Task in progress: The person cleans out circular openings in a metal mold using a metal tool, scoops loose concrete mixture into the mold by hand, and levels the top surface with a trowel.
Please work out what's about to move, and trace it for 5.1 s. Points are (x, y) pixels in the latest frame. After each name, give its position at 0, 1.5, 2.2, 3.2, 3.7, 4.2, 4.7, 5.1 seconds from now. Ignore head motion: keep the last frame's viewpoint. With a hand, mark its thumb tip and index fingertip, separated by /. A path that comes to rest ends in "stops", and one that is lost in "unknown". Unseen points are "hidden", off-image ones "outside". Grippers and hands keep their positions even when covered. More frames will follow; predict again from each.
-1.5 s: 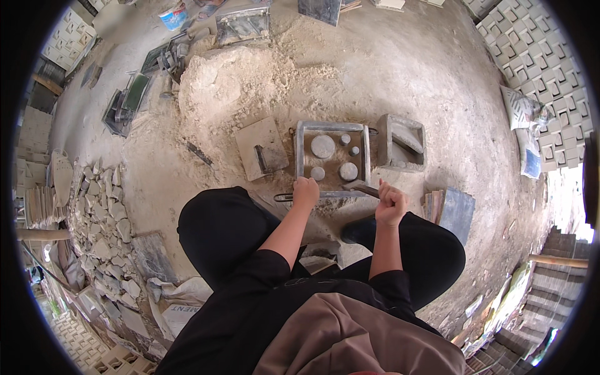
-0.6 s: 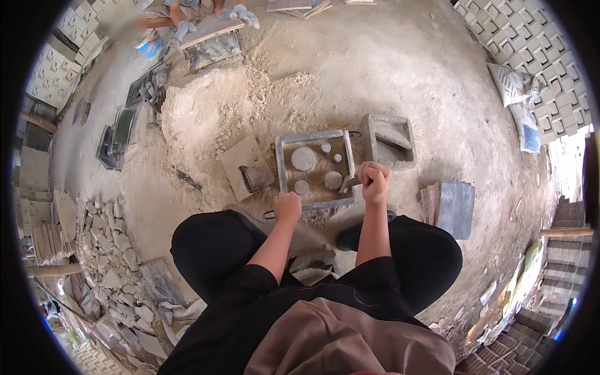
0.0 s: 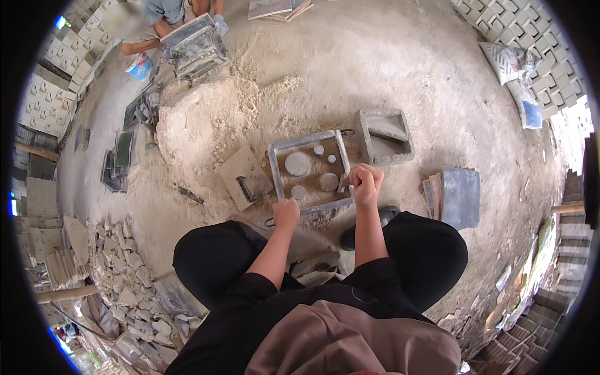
long-handled metal tamping tool: (346, 182) (312, 198) (318, 195) (380, 175) (383, 168) (367, 154) stops
left hand: (292, 206)/(290, 208) (300, 204)/(296, 203) (301, 203)/(297, 203) (293, 190)/(290, 199) (286, 194)/(282, 204) (291, 201)/(282, 203) (153, 139)/(163, 141) (173, 158)/(179, 162)
right hand: (362, 173)/(360, 186) (345, 174)/(345, 190) (334, 183)/(338, 198) (397, 118)/(403, 145) (381, 134)/(379, 144) (363, 133)/(358, 130) (283, 141)/(284, 145) (244, 185)/(250, 178)

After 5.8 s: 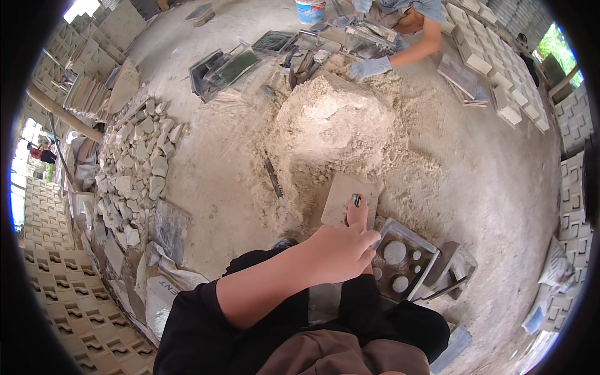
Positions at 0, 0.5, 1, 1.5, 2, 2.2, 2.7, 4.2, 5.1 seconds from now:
flat rectangular trowel with dark handle: (352, 200) (354, 181) (352, 181) (357, 183) (372, 215) (359, 208) (370, 206) (429, 258) (454, 228)
left hand: (370, 252)/(369, 237) (359, 256)/(360, 242) (348, 253)/(349, 240) (342, 223)/(338, 210) (361, 174)/(355, 162) (345, 178)/(340, 160) (356, 170)/(347, 153) (374, 231)/(368, 219) (361, 247)/(358, 241)
right hand: (348, 200)/(354, 195) (349, 176)/(355, 169) (346, 176)/(354, 169) (351, 187)/(356, 178) (368, 211)/(373, 203) (356, 208)/(360, 205) (367, 206)/(372, 189) (430, 258)/(432, 253) (453, 233)/(459, 229)

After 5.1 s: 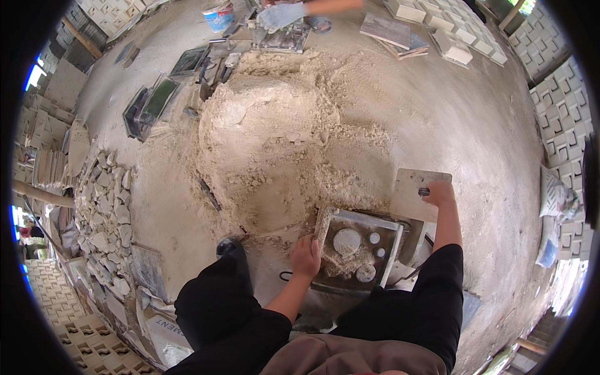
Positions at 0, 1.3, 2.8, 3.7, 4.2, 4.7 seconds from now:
flat rectangular trowel with dark handle: (421, 195) (354, 181) (277, 179) (398, 241) (399, 236) (406, 237)
left hand: (316, 242)/(313, 236) (317, 243)/(315, 237) (323, 241)/(318, 238) (347, 214)/(355, 206) (357, 213)/(365, 206) (356, 210)/(364, 205)
right hand: (423, 199)/(429, 193) (353, 189)/(358, 183) (278, 181)/(287, 180) (405, 258)/(411, 253) (396, 255)/(401, 249) (399, 258)/(403, 249)

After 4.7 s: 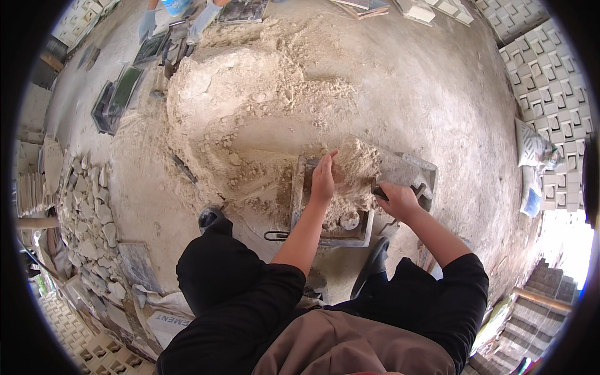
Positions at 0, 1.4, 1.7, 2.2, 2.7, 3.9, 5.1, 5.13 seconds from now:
flat rectangular trowel with dark handle: (382, 178) (402, 182) (396, 167) (407, 167) (399, 165) (389, 172) (277, 149) (271, 149)
left hand: (328, 156)/(336, 151) (354, 198)/(344, 177) (360, 194)/(355, 175) (364, 213)/(357, 185) (365, 237)/(357, 210) (323, 243)/(318, 217) (256, 198)/(257, 197) (253, 201)/(255, 201)
right hand: (379, 200)/(382, 190) (396, 190)/(402, 182) (394, 188)/(400, 178) (399, 183)/(405, 177) (397, 185)/(401, 179) (388, 192)/(391, 184) (285, 156)/(289, 146) (277, 157)/(281, 146)

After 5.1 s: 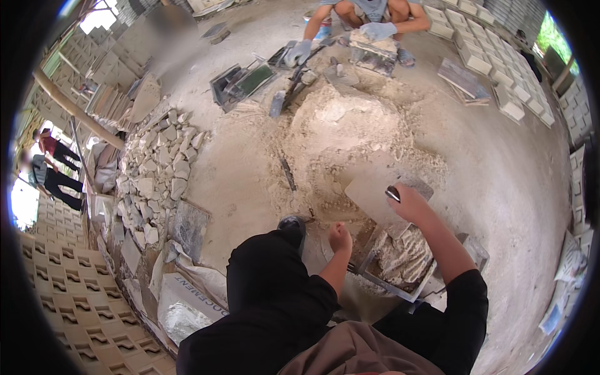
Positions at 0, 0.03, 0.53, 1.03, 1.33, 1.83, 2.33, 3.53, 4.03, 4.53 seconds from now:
flat rectangular trowel with dark handle: (386, 192) (380, 190) (345, 212) (336, 189) (330, 186) (352, 168) (440, 202) (455, 258) (474, 258) (481, 262)
left hand: (341, 226)/(341, 226) (336, 228)/(337, 228) (318, 240)/(321, 241) (317, 238)/(323, 240) (322, 242)/(326, 242) (334, 228)/(339, 230) (397, 182)/(404, 179) (414, 234)/(414, 225) (409, 241)/(413, 221) (418, 279)/(427, 263)
right hand: (391, 200)/(395, 194) (384, 199)/(388, 192) (342, 216)/(351, 214) (332, 185)/(337, 184) (325, 184)/(332, 184) (350, 175)/(353, 176) (436, 215)/(440, 219) (445, 280)/(453, 271) (463, 271)/(467, 267) (471, 272)/(473, 270)

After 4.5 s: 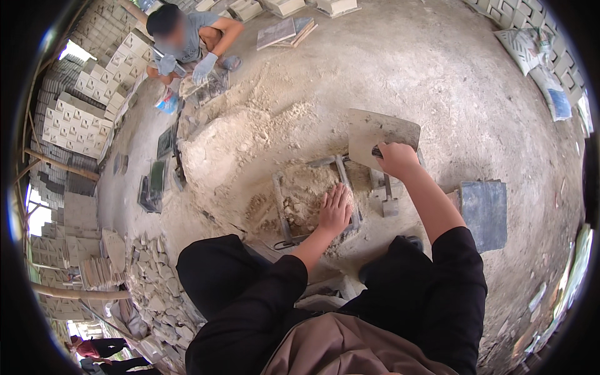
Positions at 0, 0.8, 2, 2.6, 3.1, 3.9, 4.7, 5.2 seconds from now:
flat rectangular trowel with dark handle: (382, 141) (394, 145) (388, 154) (378, 157) (349, 134) (244, 193) (253, 201) (253, 201)
left hand: (351, 206)/(346, 188) (322, 201)/(303, 191) (337, 200)/(329, 182) (313, 207)/(299, 193) (317, 224)/(299, 209) (322, 232)/(311, 218) (314, 224)/(297, 209) (310, 219)/(296, 206)
right hand: (382, 158)/(385, 154) (390, 161)/(392, 156) (387, 168)/(391, 163) (381, 172)/(386, 163) (359, 146)/(366, 137) (250, 197)/(254, 187) (388, 146)/(393, 151) (397, 170)/(395, 186)

